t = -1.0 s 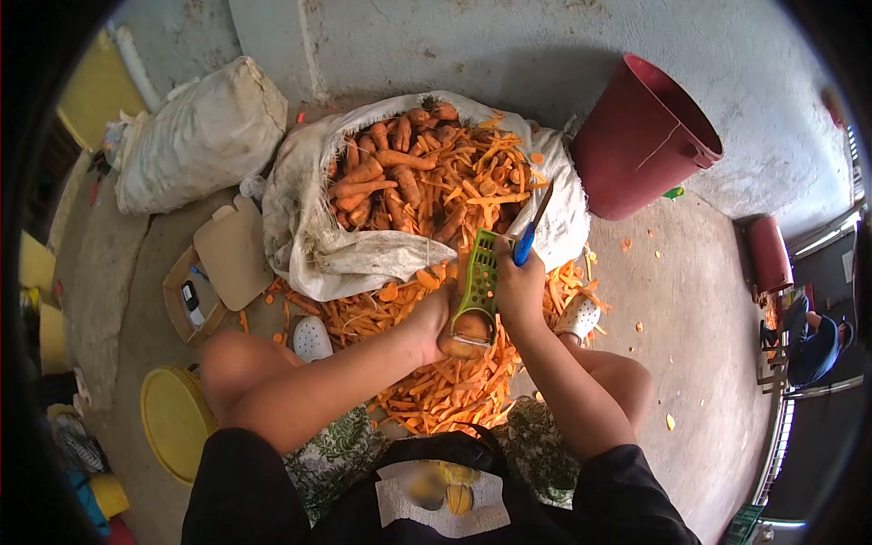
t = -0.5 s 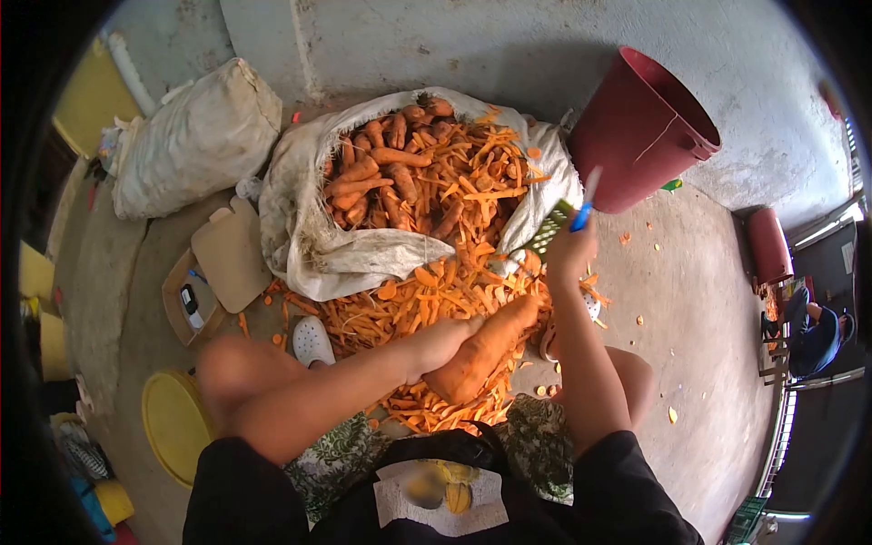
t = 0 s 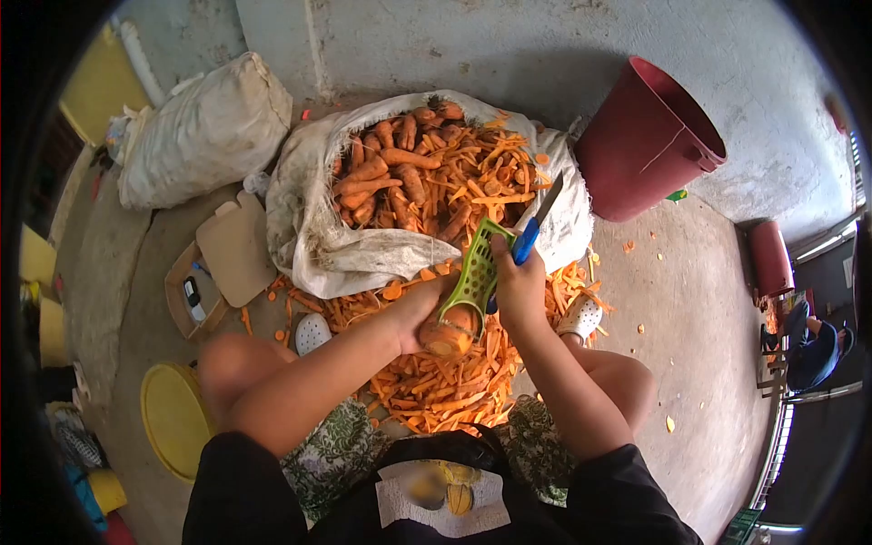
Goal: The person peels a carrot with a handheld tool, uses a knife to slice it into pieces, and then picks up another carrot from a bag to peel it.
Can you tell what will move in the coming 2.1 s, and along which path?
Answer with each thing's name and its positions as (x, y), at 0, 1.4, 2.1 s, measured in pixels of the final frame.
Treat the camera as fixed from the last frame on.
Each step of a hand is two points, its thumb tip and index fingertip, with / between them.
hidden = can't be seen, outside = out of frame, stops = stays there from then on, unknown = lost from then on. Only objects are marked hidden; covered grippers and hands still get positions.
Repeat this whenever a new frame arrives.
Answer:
green peeler-grater: (474, 277) (474, 286) (509, 254)
blue-handled knife: (535, 223) (540, 238) (574, 223)
right hand: (495, 237)/(492, 242) (500, 243)/(496, 249) (530, 221)/(525, 226)

